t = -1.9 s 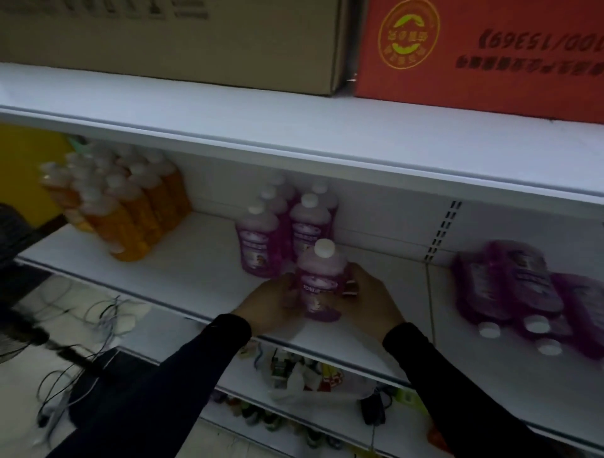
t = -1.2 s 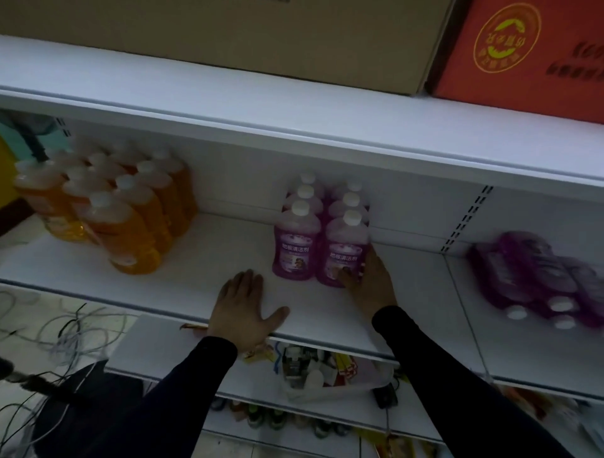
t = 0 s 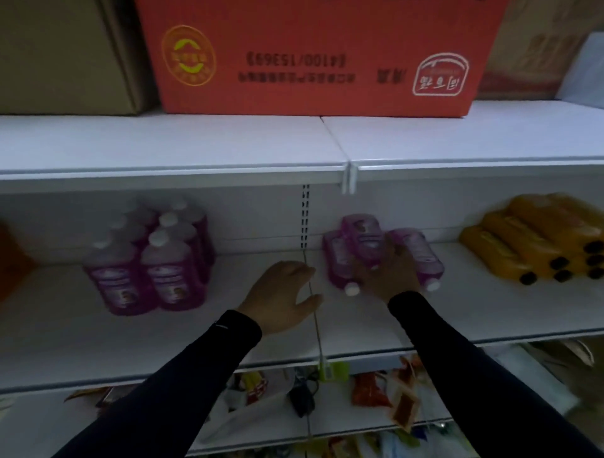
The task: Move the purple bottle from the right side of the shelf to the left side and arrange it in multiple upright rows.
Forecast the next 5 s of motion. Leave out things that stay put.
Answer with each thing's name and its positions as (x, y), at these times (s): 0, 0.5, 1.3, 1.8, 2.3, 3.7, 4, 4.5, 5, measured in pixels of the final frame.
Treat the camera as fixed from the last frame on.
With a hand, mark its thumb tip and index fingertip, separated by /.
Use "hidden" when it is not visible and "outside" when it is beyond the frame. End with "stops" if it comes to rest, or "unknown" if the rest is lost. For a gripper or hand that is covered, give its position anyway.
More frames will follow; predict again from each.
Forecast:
purple bottle with white cap: (364, 241) (366, 263) (254, 257) (231, 233) (229, 218) stops
purple bottle with white cap: (338, 261) (338, 261) (338, 261) (338, 261) (338, 261) (248, 281) (233, 261) (222, 249) (224, 248)
left hand: (321, 293)/(312, 262) (347, 282)/(343, 229) (255, 329)/(231, 294) (254, 330)/(231, 293) (252, 330)/(230, 294) (221, 328)/(203, 299) (205, 347)/(187, 313) stops
right hand: (351, 260)/(387, 237) (380, 286)/(362, 245) (255, 267)/(260, 226) (233, 252)/(248, 206) (272, 245)/(289, 221) (248, 292)/(250, 242) (232, 289)/(241, 255) (222, 276)/(238, 245) (228, 273)/(241, 248)

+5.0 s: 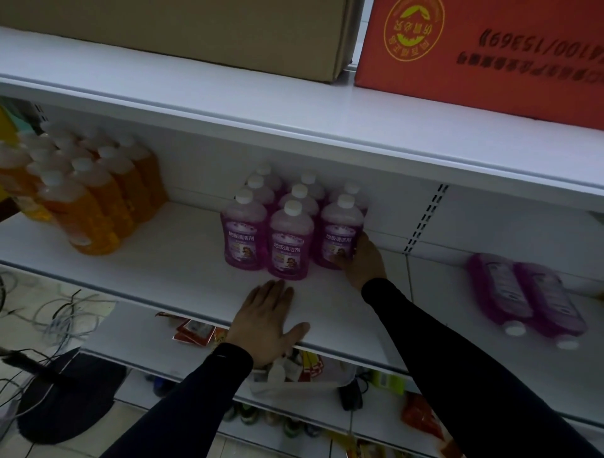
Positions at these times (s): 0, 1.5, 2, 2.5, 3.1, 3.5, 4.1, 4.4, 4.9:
purple bottle with white cap: (340, 232) (346, 217) stops
purple bottle with white cap: (499, 291) (478, 303) (398, 290) (340, 256) (337, 251) (336, 250) (339, 242) stops
purple bottle with white cap: (550, 302) (550, 302) (550, 302) (550, 302) (550, 302) (550, 302) (550, 302) (539, 295) (551, 324)
left hand: (305, 323)/(288, 285) (445, 319)/(451, 277) (402, 315)/(398, 278) (298, 312)/(270, 285) (295, 312)/(270, 285) (294, 314)/(268, 292) (330, 321)/(318, 292) (426, 318)/(417, 282) (525, 343)/(521, 286)
right hand: (333, 257)/(349, 235) (471, 329)/(480, 297) (398, 304)/(405, 254) (336, 266)/(352, 222) (336, 253)/(361, 207) (330, 253)/(359, 211) (398, 259)/(413, 237) (518, 302)/(549, 289) (570, 343)/(573, 312)

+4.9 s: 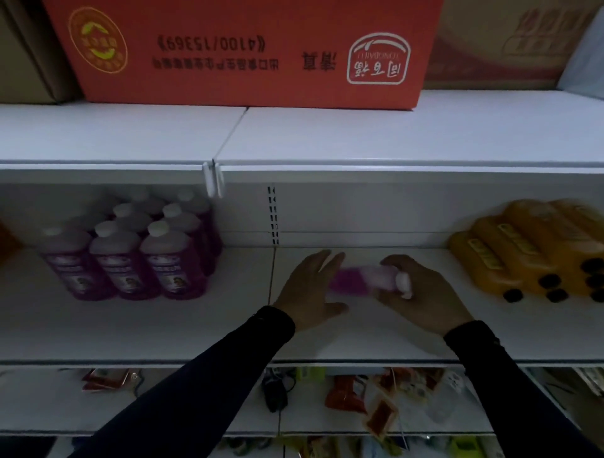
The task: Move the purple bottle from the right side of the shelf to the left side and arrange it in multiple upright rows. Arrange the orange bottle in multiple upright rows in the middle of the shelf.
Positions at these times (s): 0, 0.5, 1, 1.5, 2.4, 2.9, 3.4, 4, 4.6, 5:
purple bottle with white cap: (368, 281) (257, 292) (166, 290) (156, 285) stops
orange bottle with black cap: (552, 229) (552, 229) (552, 229) (552, 229) (552, 229) (552, 229) (552, 229) (558, 234) (505, 256) (448, 265)
left hand: (347, 304)/(341, 253) (257, 311)/(251, 282) (111, 336)/(99, 302) (112, 340)/(109, 306) (119, 354)/(138, 316) (367, 345)/(358, 293) (551, 299)/(518, 271) (567, 260)/(573, 216) (519, 278)/(492, 252) (477, 290)/(428, 250)
right hand: (372, 295)/(379, 266) (248, 312)/(257, 255) (150, 308)/(167, 249) (136, 305)/(162, 254) (198, 326)/(244, 274) (489, 398)/(518, 339) outside (592, 256)/(590, 222) (537, 233)/(526, 213) (449, 244)/(438, 227)

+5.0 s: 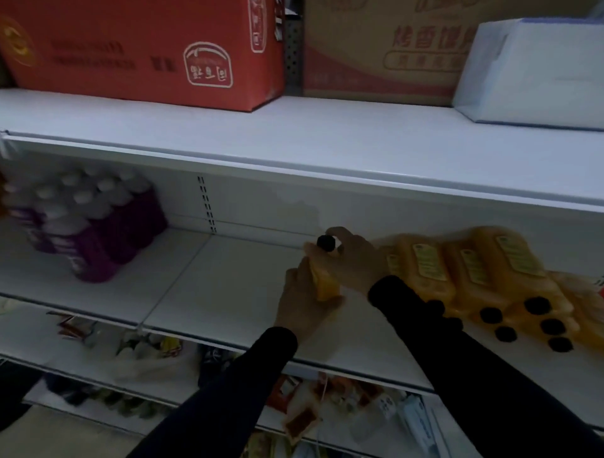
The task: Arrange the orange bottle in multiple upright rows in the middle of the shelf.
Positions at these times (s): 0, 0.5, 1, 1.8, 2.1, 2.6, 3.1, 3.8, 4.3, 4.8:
orange bottle with black cap: (326, 270) (303, 252) (292, 223) (295, 211) stops
orange bottle with black cap: (424, 271) (424, 271) (424, 271) (416, 267) (410, 272) (317, 270) (293, 250) (287, 237) (292, 229) (292, 229)
orange bottle with black cap: (392, 264) (392, 264) (392, 264) (392, 264) (392, 264) (392, 264) (392, 264) (392, 264) (392, 273) (363, 303)
left hand: (346, 299)/(316, 253) (278, 290)/(272, 257) (267, 295)/(260, 266) (319, 299)/(315, 265) (373, 302)/(371, 250) (324, 296)/(317, 273) (262, 306)/(250, 274) (261, 306)/(249, 274) (261, 305)/(250, 274) (343, 319)/(347, 275)
right hand: (307, 246)/(323, 232) (304, 259)/(324, 226) (297, 231)/(318, 202) (398, 289)/(429, 262) (414, 284)/(421, 260) (317, 279)/(333, 245) (295, 262)/(315, 227) (292, 254)/(315, 217) (369, 286)/(403, 263) (355, 320)/(358, 289)

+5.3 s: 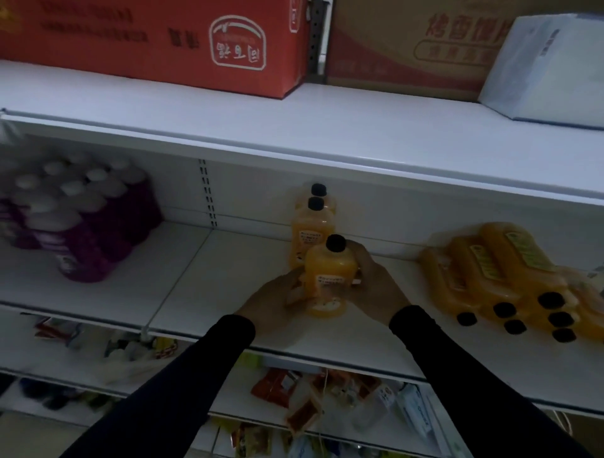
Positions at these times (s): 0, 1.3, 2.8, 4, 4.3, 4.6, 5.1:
orange bottle with black cap: (329, 277) (306, 253) stops
orange bottle with black cap: (522, 262) (522, 262) (401, 262) (370, 224) (392, 222) stops
orange bottle with black cap: (482, 273) (482, 273) (482, 273) (482, 273) (476, 264) (481, 272) (423, 291)
left hand: (316, 298)/(310, 266) (287, 311)/(277, 285) (374, 334)/(349, 295) (372, 333)/(349, 292) (372, 334)/(348, 294) (372, 333)/(353, 297) (413, 315)/(396, 295)
right hand: (324, 287)/(335, 241) (383, 254)/(400, 235) (381, 260)/(392, 221) (354, 241)/(376, 225) (450, 266)/(477, 249) (463, 296)/(476, 276) (416, 285)/(421, 254)

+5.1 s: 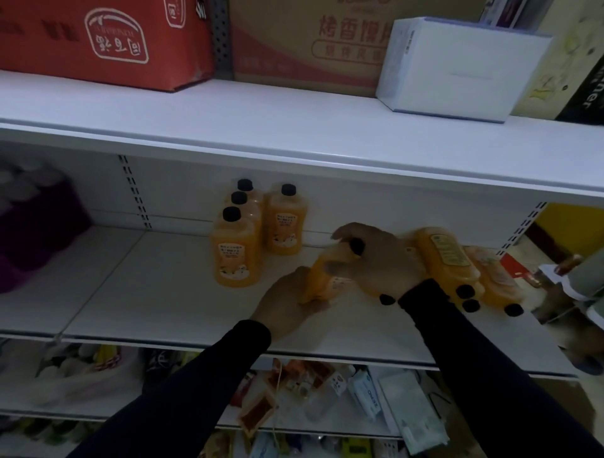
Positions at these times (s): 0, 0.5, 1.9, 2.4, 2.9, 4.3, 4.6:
orange bottle with black cap: (329, 273) (287, 268) (272, 229) (277, 226) stops
orange bottle with black cap: (382, 291) (382, 291) (382, 291) (366, 259) (355, 292) (292, 272) (278, 254)
left hand: (331, 298)/(319, 281) (275, 319)/(267, 288) (270, 325)/(256, 287) (271, 322)/(258, 288) (331, 315)/(329, 268) (276, 310)/(269, 285) (253, 324)/(239, 299)
right hand: (321, 267)/(329, 238) (296, 277)/(303, 243) (278, 259)/(298, 228) (352, 277)/(382, 253) (351, 311)/(355, 279) (299, 294)/(309, 253) (283, 272)/(297, 243)

